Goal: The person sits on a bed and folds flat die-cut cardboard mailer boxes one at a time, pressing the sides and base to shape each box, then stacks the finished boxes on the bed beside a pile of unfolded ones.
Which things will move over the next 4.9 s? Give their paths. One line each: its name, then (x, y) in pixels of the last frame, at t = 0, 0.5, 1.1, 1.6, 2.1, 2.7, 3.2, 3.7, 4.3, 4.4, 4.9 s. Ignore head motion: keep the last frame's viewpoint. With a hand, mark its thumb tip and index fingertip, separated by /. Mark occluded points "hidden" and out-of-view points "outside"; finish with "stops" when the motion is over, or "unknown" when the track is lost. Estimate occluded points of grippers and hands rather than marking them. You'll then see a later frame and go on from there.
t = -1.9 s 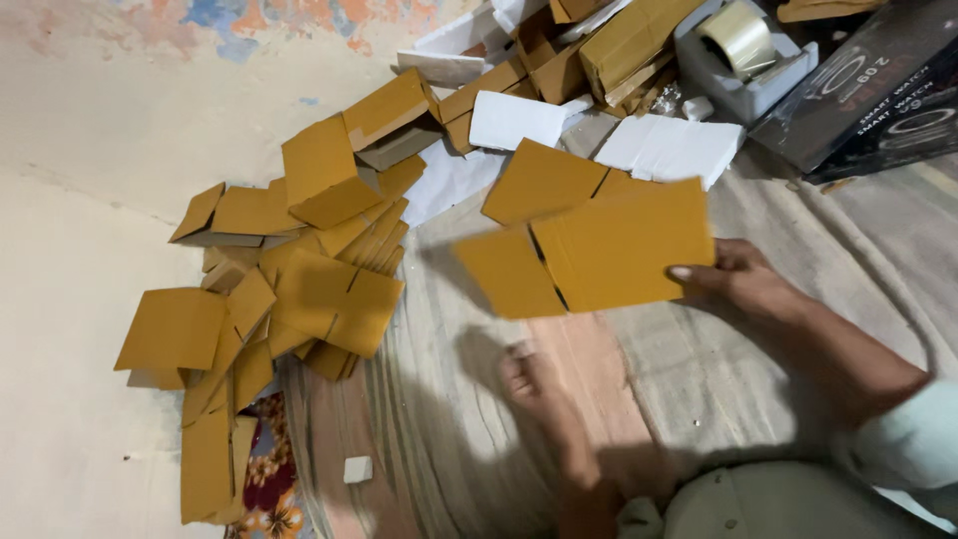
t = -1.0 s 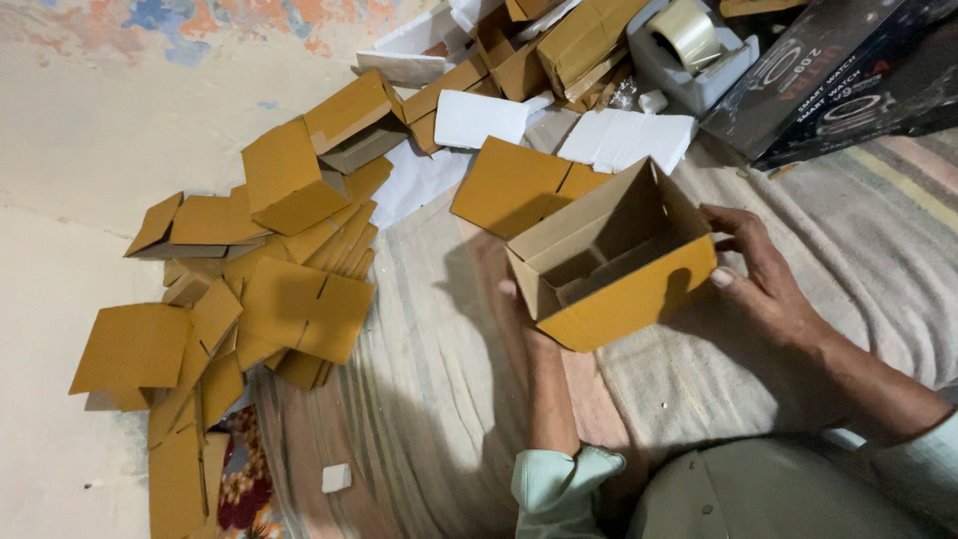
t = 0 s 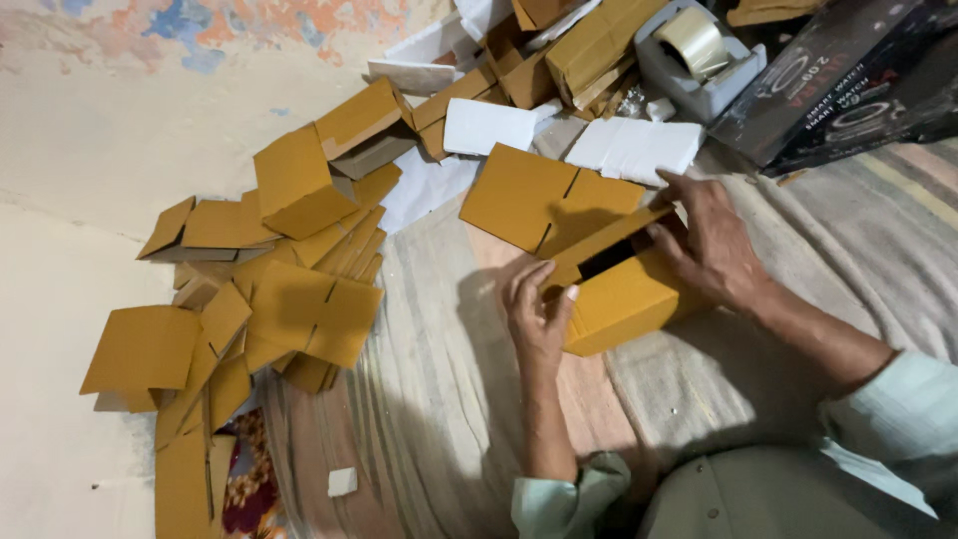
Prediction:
yellow-brown cardboard mailer box: (629, 281) (618, 280) (617, 252) (624, 226) (625, 223) (628, 228) (626, 228) (618, 223) (624, 223) (631, 225) (636, 225)
left hand: (570, 284)/(535, 253) (552, 286)/(538, 258) (565, 240)/(543, 223) (584, 216)/(576, 214) (587, 205)/(581, 204) (570, 208)/(565, 211) (568, 218)/(559, 198) (626, 285)/(572, 221) (623, 298)/(575, 231) (619, 273)/(593, 213) (619, 280)/(601, 216)
right hand: (654, 228)/(654, 174) (568, 302)/(561, 251) (621, 209)/(627, 162) (606, 208)/(612, 185) (602, 209)/(602, 186) (628, 188)/(634, 170) (645, 184)/(646, 147) (650, 271)/(623, 188) (655, 245)/(621, 200) (633, 262)/(603, 215) (635, 275)/(609, 213)

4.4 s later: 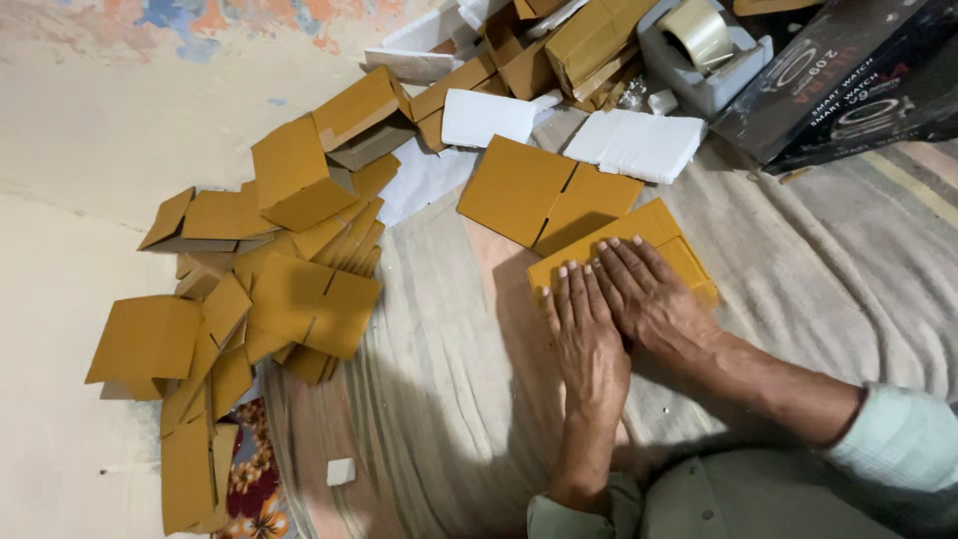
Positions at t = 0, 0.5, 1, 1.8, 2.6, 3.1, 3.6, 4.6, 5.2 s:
yellow-brown cardboard mailer box: (623, 273) (628, 274) (629, 272) (630, 274) (622, 286) (610, 281) (617, 286) (619, 290) (614, 295)
left hand: (611, 318)/(583, 261) (611, 326)/(591, 264) (626, 333)/(588, 267) (609, 307)/(576, 270) (575, 261)/(568, 258) (570, 254)/(564, 259) (565, 256)/(558, 267) (573, 257)/(567, 266) (536, 282)/(518, 266)
right hand: (624, 310)/(594, 261) (626, 327)/(599, 263) (626, 331)/(610, 261) (633, 304)/(611, 257) (583, 260)/(584, 246) (572, 253)/(585, 237) (602, 240)/(616, 236) (583, 252)/(587, 231) (625, 234)/(639, 191)

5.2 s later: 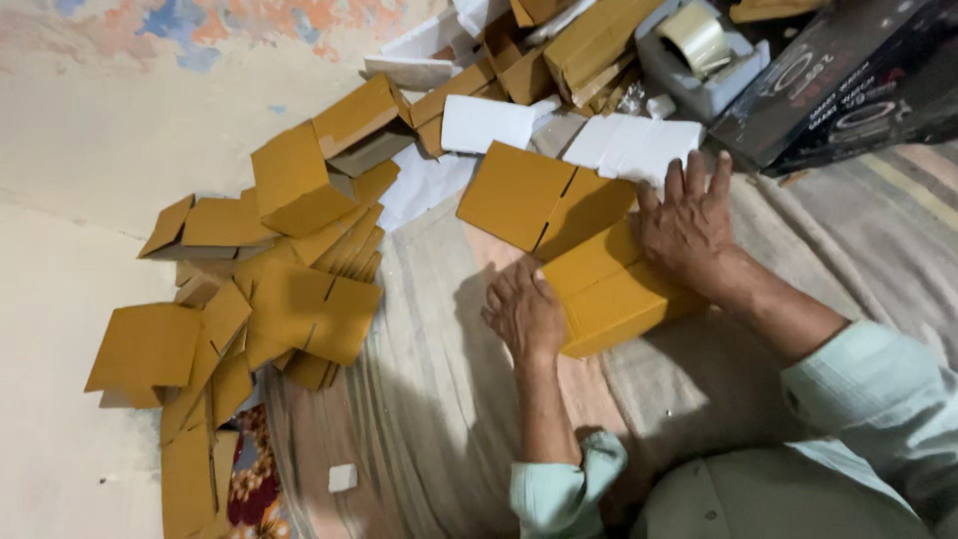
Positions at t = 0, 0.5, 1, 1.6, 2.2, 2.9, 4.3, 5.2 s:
yellow-brown cardboard mailer box: (618, 283) (611, 288) (610, 289) (601, 290) (597, 290) (596, 291) (603, 311) (591, 300)
left hand: (543, 272)/(524, 258) (544, 281)/(517, 265) (569, 271)/(540, 248) (553, 281)/(534, 256) (562, 299)/(538, 269) (558, 330)/(538, 297) (559, 272)/(550, 282) (546, 265)/(534, 275)
right hand: (628, 224)/(641, 183) (627, 235)/(634, 190) (600, 255)/(602, 212) (602, 256)/(603, 221) (609, 269)/(605, 220) (620, 285)/(610, 232) (590, 265)/(596, 243) (578, 267)/(591, 219)

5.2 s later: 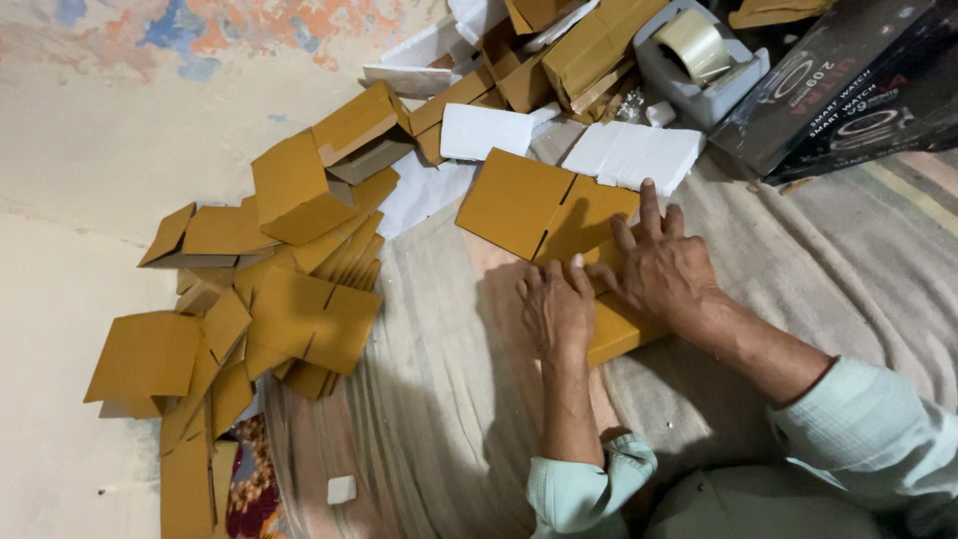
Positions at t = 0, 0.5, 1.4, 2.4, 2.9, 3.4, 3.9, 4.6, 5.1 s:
yellow-brown cardboard mailer box: (621, 296) (619, 301) (625, 305) (622, 306) (609, 287) (618, 320) (610, 321) (611, 328) (623, 319)
left hand: (574, 262)/(560, 272) (576, 280)/(545, 262) (581, 284)/(549, 264) (573, 287)/(525, 273) (578, 340)/(516, 291) (547, 363)/(535, 336) (561, 355)/(557, 315) (557, 321)/(537, 302) (507, 350)/(519, 298)
right hand: (608, 263)/(620, 214) (625, 252)/(631, 217) (614, 271)/(638, 226) (623, 256)/(652, 201) (653, 305)/(678, 195) (704, 312)/(691, 289) (654, 320)/(627, 298) (644, 278)/(649, 250) (528, 361)/(523, 307)

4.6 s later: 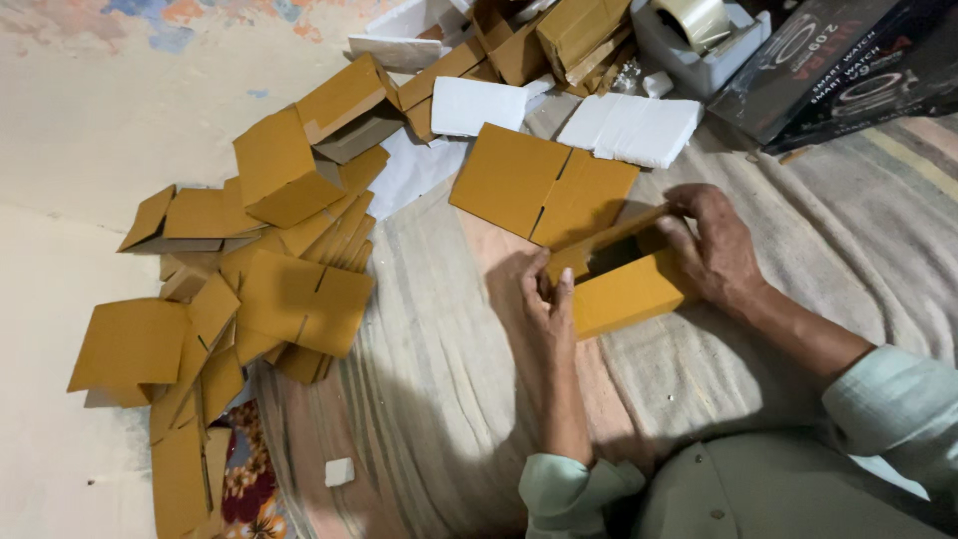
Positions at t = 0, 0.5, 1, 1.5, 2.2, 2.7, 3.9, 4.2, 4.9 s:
yellow-brown cardboard mailer box: (621, 275) (634, 266) (624, 274) (628, 260) (624, 260) (632, 249) (614, 277) (607, 262) (629, 298)
left hand: (565, 273)/(544, 255) (516, 301)/(525, 251) (544, 291)/(551, 249) (557, 278)/(542, 255) (562, 248)/(540, 239) (604, 213)/(590, 222) (593, 300)/(532, 266) (575, 299)/(506, 263) (576, 351)/(533, 297)
right hand: (656, 221)/(662, 191) (538, 312)/(531, 258) (619, 247)/(635, 189) (589, 247)/(597, 196) (637, 213)/(643, 173) (648, 204)/(649, 168) (635, 277)/(659, 187) (675, 264)/(649, 181) (574, 309)/(582, 250)

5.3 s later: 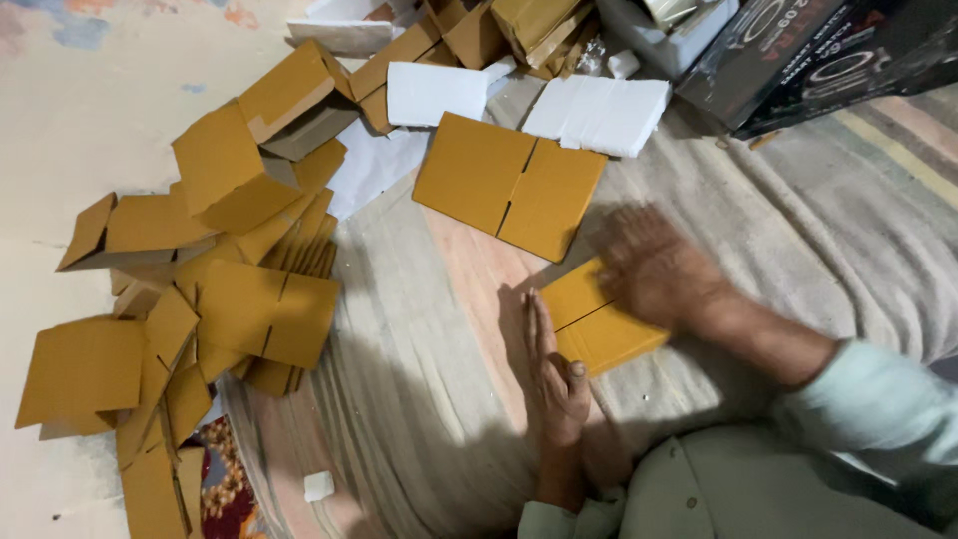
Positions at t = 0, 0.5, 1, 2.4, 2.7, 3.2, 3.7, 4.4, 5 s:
left hand: (577, 358)/(535, 298) (557, 366)/(515, 304) (581, 287)/(559, 264) (582, 295)/(540, 265) (556, 303)/(518, 280) (569, 300)/(554, 276) (572, 283)/(568, 268) (638, 378)/(579, 290) (624, 364)/(575, 281)
right hand: (596, 277)/(596, 231) (547, 350)/(522, 300) (579, 290)/(573, 246) (592, 293)/(595, 234) (613, 267)/(629, 207) (597, 289)/(594, 260) (592, 275)/(597, 256) (597, 368)/(570, 259) (620, 381)/(573, 278)

